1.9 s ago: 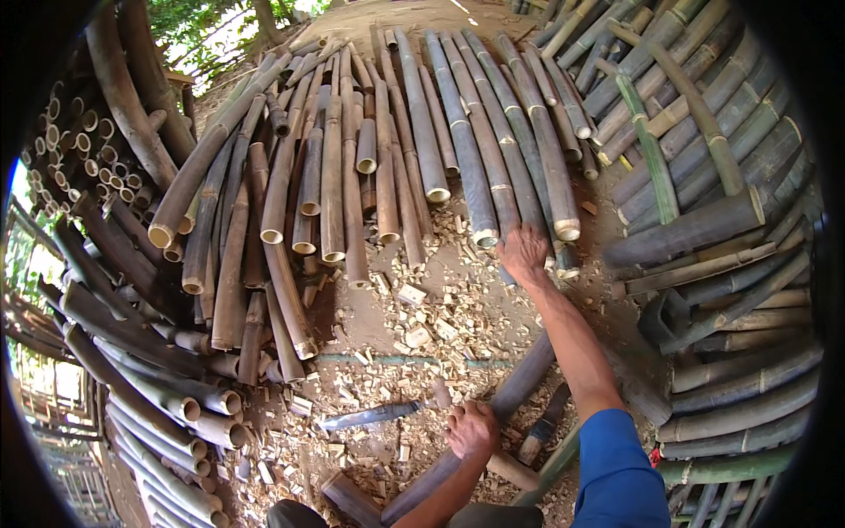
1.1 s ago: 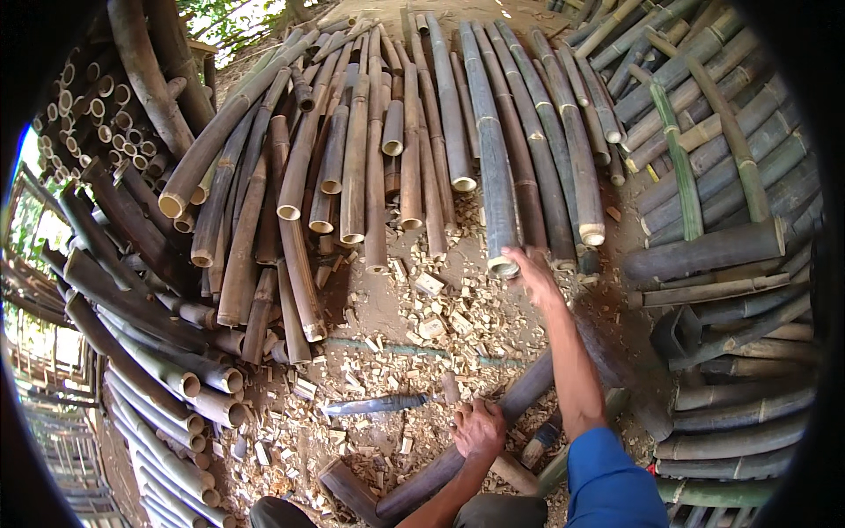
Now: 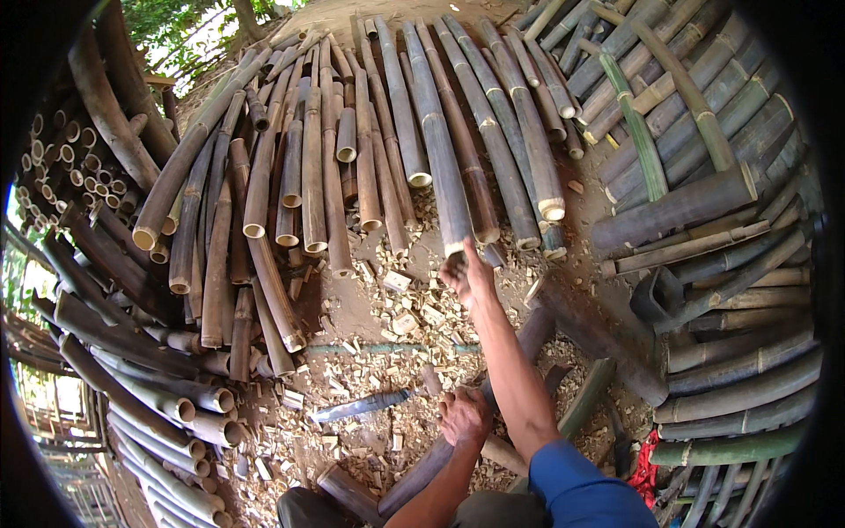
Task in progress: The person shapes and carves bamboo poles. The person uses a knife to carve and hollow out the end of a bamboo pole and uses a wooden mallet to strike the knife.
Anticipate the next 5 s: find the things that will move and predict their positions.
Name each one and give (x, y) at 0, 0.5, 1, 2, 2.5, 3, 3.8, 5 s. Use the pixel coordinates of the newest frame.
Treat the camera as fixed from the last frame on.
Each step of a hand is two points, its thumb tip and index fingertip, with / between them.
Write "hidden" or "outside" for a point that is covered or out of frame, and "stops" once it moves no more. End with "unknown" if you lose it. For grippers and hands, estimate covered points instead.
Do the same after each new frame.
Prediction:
blue-gray bamboo pole: (437, 135) (452, 125) stops
gray-green bamboo pole: (490, 129) (490, 129) (490, 129) (507, 133) (485, 124) (492, 129) stops
left hand: (473, 393)/(466, 397) (474, 394)/(469, 397) (481, 371)/(472, 375) (483, 390)/(476, 394) (472, 391)/(466, 393) stops
right hand: (466, 240)/(454, 255) (509, 249)/(522, 242) (456, 280)/(432, 277) (513, 249)/(519, 250) (514, 239)/(514, 239) (545, 248)/(565, 242) (549, 232)/(546, 238) (579, 219)/(575, 225)

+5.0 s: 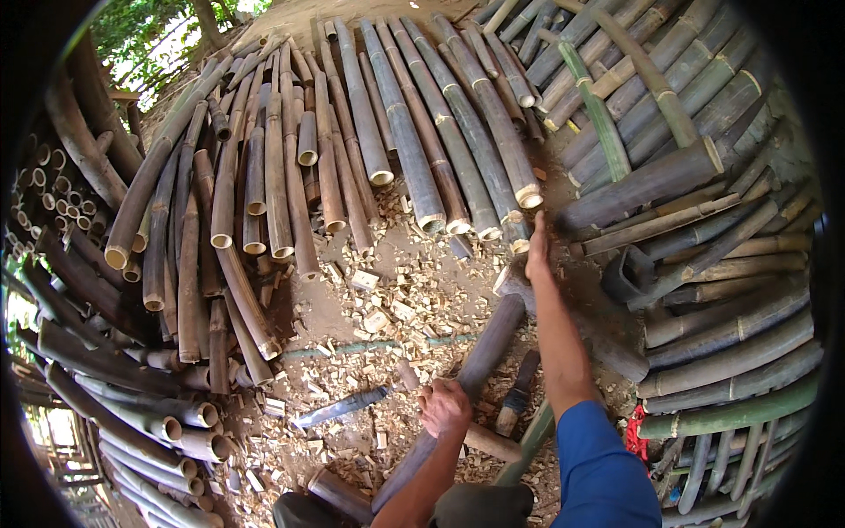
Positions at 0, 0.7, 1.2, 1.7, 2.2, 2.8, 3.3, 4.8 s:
gray-brown bamboo pole with pale end: (494, 108) (512, 133) (515, 133) (517, 133) (499, 124) stops
right hand: (542, 206)/(539, 212) (542, 244)/(564, 234) (569, 233)/(544, 241) (541, 235)/(569, 220) (547, 246)/(556, 248) (521, 235)/(524, 239) (505, 246)/(525, 240) (505, 252)/(537, 237)

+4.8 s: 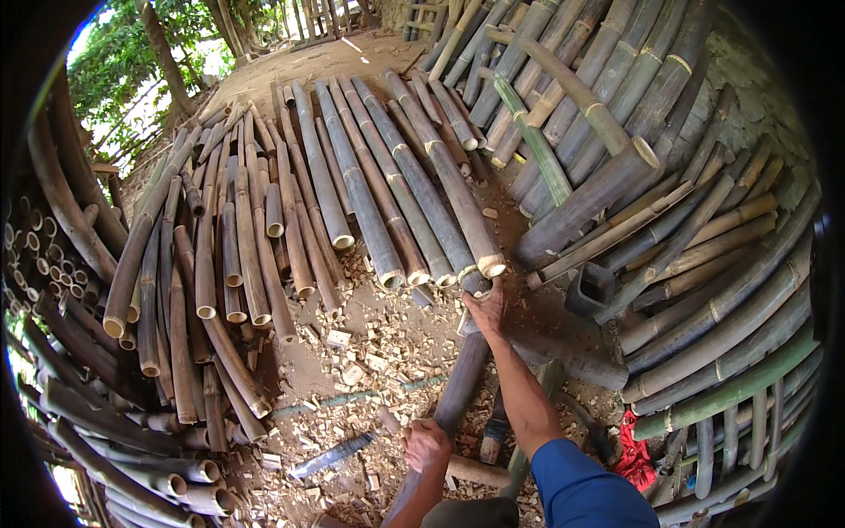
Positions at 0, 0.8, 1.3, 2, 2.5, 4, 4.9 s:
long dark bamboo pole with pale rings: (419, 182) (430, 175) (404, 189) (408, 353) (413, 350) (412, 380) (412, 489)
left hand: (428, 422)/(424, 427) (370, 481)/(353, 473) outside outside/(317, 518) outside/(321, 522) (492, 488)/(450, 477) outside
right hand: (467, 291)/(496, 271) (487, 289)/(521, 266) (467, 286)/(490, 277) (459, 482)/(494, 462) (472, 475)/(459, 460) (487, 461)/(472, 454) (421, 443)/(411, 442)

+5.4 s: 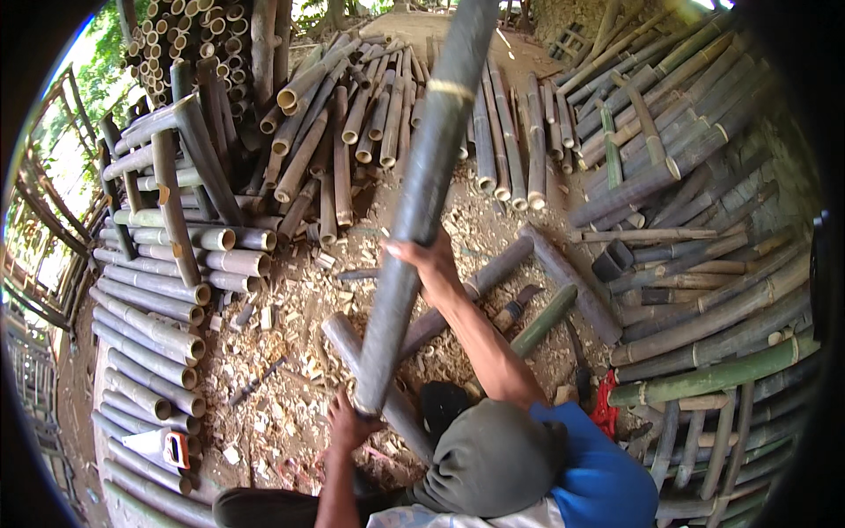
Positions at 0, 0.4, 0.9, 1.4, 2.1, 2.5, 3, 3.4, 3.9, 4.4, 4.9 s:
long dark bamboo pole with pale rings: (425, 185) (350, 182) (313, 213) (311, 224) (365, 289) (368, 285) (354, 278) (346, 270) (377, 147) (416, 150) (427, 208)
broad steel knife: (366, 273) (366, 273) (366, 273) (368, 285) (370, 299) (368, 291) (377, 265) (391, 231) (427, 147) (478, 168) (460, 237)
left hand: (385, 428)/(341, 386) (337, 114)/(264, 70) (323, 128)/(289, 100) (335, 250)/(298, 229) (333, 258)/(318, 242) (321, 246)/(308, 234) (328, 242)/(309, 227) (345, 252)/(306, 233) (378, 326)/(337, 287) (363, 389)/(341, 364) (344, 438)/(324, 414)
right hand: (389, 250)/(399, 222) (318, 188)/(335, 155) (365, 226)/(368, 232) (396, 276)/(394, 260) (389, 343)/(389, 331) (384, 348)/(385, 334) (389, 318)/(393, 307) (390, 280)/(395, 271) (418, 199)/(419, 154) (431, 183)/(441, 179) (432, 249)/(428, 258)

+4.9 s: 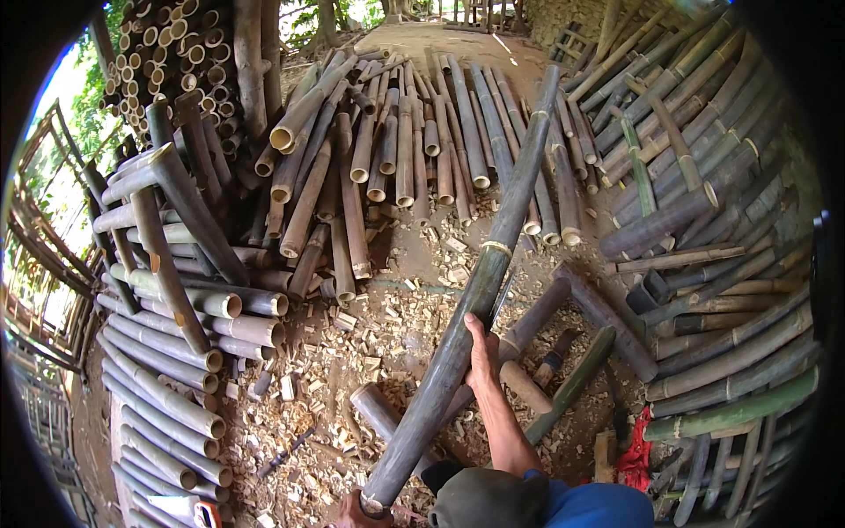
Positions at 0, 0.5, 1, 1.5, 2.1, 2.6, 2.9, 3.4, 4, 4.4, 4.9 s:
long dark bamboo pole with pale rings: (478, 297) (497, 278) (527, 225) (527, 225) hidden hidden hidden hidden hidden hidden hidden
broad steel knife: (500, 298) (497, 332) (493, 366) (329, 390) (350, 393) stops
frayed wooden mallet: (605, 455) (605, 455) (605, 455) (609, 455) (585, 370) (414, 364) (380, 356) (305, 379) (284, 293) (259, 358) (261, 360)
left hand: (386, 510)/(362, 487) (444, 447)/(415, 429) (486, 386)/(475, 339) (341, 422)/(346, 433) (329, 412)/(325, 419) (334, 413)/(328, 422) stops
right hand: (470, 316)/(462, 319) (492, 271)/(493, 282) (512, 340)/(501, 337) (604, 476)/(624, 462) (586, 409)/(591, 397) (462, 387)/(463, 362) (443, 376)/(439, 339) (381, 374)/(382, 329) (335, 258)/(344, 230) (357, 337)/(368, 309) (371, 331)/(373, 315)

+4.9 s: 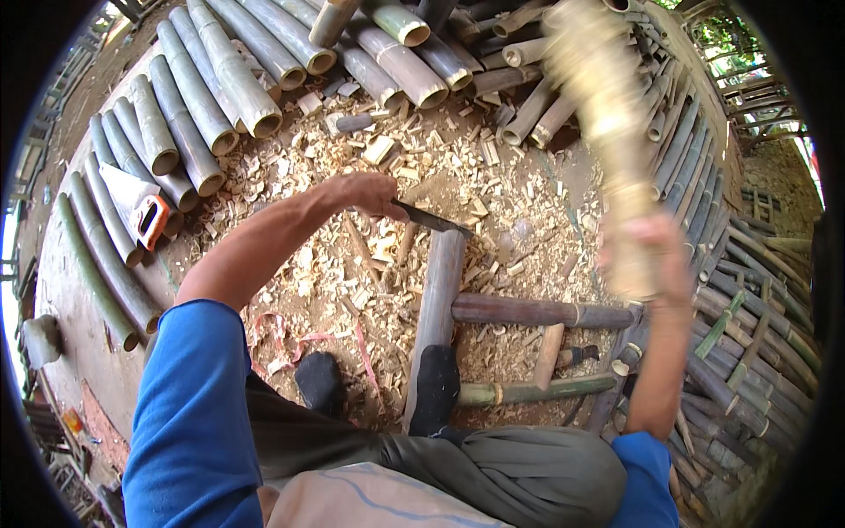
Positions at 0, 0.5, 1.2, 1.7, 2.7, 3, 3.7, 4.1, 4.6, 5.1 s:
broad steel knife: (426, 218) (418, 218) (422, 269) (422, 272) (408, 267) (416, 263) (420, 264) (411, 262) (421, 262) hidden
frayed wooden mallet: (615, 145) (567, 181) (574, 254) (554, 251) (470, 286) (455, 311) (491, 362) (472, 277) (483, 345) (476, 265)
left hand: (407, 218)/(379, 218) (392, 226)/(373, 223) (384, 266)/(377, 257) (383, 268)/(376, 264) (373, 256)/(369, 260) (371, 264)/(368, 264) (377, 261)/(377, 259) (372, 252)/(369, 253) (379, 251)/(376, 250) (375, 253)/(376, 241)
right hand: (628, 227)/(610, 206) (579, 246)/(557, 234) (570, 283)/(562, 283) (550, 292)/(551, 280) (513, 285)/(506, 268) (505, 290)/(505, 280) (511, 290)/(505, 283) (513, 272)/(508, 265) (500, 293)/(497, 284) (534, 278)/(529, 243)

